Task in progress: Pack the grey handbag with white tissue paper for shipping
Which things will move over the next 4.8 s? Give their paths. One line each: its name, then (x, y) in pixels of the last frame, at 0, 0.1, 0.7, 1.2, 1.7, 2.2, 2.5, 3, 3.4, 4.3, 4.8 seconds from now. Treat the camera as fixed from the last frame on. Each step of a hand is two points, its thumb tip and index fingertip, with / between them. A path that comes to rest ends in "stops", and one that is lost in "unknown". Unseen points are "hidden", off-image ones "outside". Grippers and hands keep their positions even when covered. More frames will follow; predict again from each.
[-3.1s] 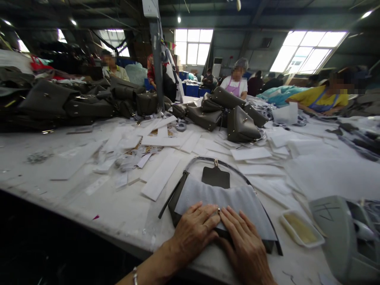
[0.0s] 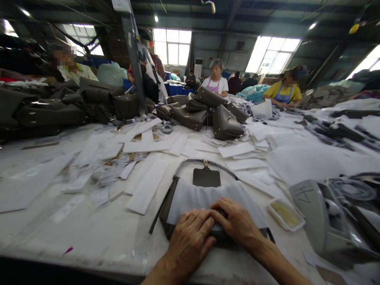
right hand: (213, 210)/(213, 212) (220, 210)/(217, 206) (237, 194)/(235, 194) (285, 201)/(285, 199) (291, 224)/(295, 228) (224, 177)/(228, 179) (205, 169)/(209, 171) (221, 204)/(214, 200) (219, 218)/(210, 210) (214, 214)/(209, 213) (212, 212)/(210, 214)

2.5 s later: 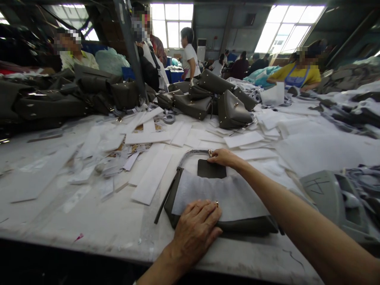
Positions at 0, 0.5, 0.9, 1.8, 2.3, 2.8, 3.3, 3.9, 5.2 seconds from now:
grey handbag with flap and strap: (216, 196) (214, 196) (215, 197) (214, 198) (213, 198) (212, 201) (214, 206) (218, 203) (218, 203)
left hand: (222, 229)/(223, 210) (223, 231)/(223, 211) (223, 230)/(223, 209) (222, 229)/(223, 212) (220, 228)/(224, 213) (220, 230)/(225, 216) (221, 240)/(226, 225) (217, 233)/(221, 223) (218, 231)/(227, 220)
right hand: (209, 160)/(214, 162) (228, 197)/(220, 193) (225, 210)/(215, 203) (219, 205)/(214, 204) (217, 203)/(216, 206) (220, 207)/(215, 209) (220, 211)/(221, 217) (213, 207)/(210, 209) (257, 144)/(259, 146)

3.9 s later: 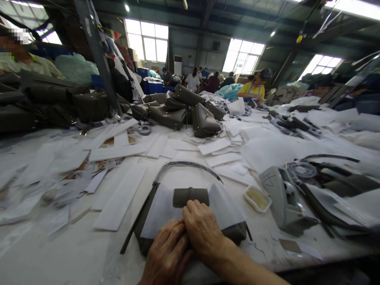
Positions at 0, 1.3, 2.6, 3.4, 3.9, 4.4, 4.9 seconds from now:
white foam strip: (214, 146) (215, 146) (193, 219) (195, 219) (190, 220) stops
left hand: (189, 244)/(193, 232) (190, 241)/(198, 227) (191, 248)/(197, 234) (197, 246)/(202, 227) (198, 234)/(198, 213) (202, 237)/(199, 212) (201, 248)/(203, 220)
right hand: (188, 217)/(185, 220) (223, 150)/(225, 152) (206, 230)/(192, 225) (199, 239)/(188, 231) (196, 210)/(190, 200) (194, 220)/(189, 198) (198, 216)/(193, 200)

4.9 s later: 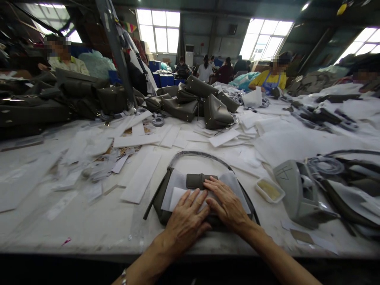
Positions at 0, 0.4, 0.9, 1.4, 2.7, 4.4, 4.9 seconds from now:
white foam strip: (201, 202) (202, 201) (210, 199) stops
left hand: (210, 226)/(213, 203) (211, 227)/(214, 205) (217, 225)/(216, 203) (215, 224)/(216, 201) (213, 221)/(216, 201) (213, 218)/(218, 199) (211, 219)/(218, 200)
right hand: (208, 198)/(204, 184) (210, 198)/(204, 191) (259, 191)/(257, 184) (258, 178)/(257, 177) (229, 150)/(227, 146) outside outside

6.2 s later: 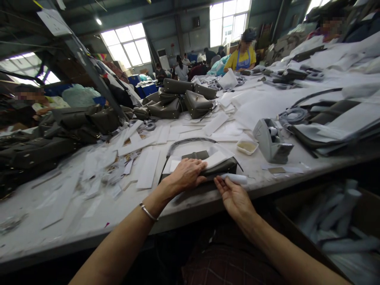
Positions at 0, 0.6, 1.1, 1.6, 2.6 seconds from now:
white foam tube: (213, 184) (206, 180) (199, 180) (175, 190) hidden
right hand: (222, 174)/(228, 175) (198, 190)/(200, 189) (204, 193)/(201, 190) (223, 170)/(213, 166) (216, 171)/(208, 165)

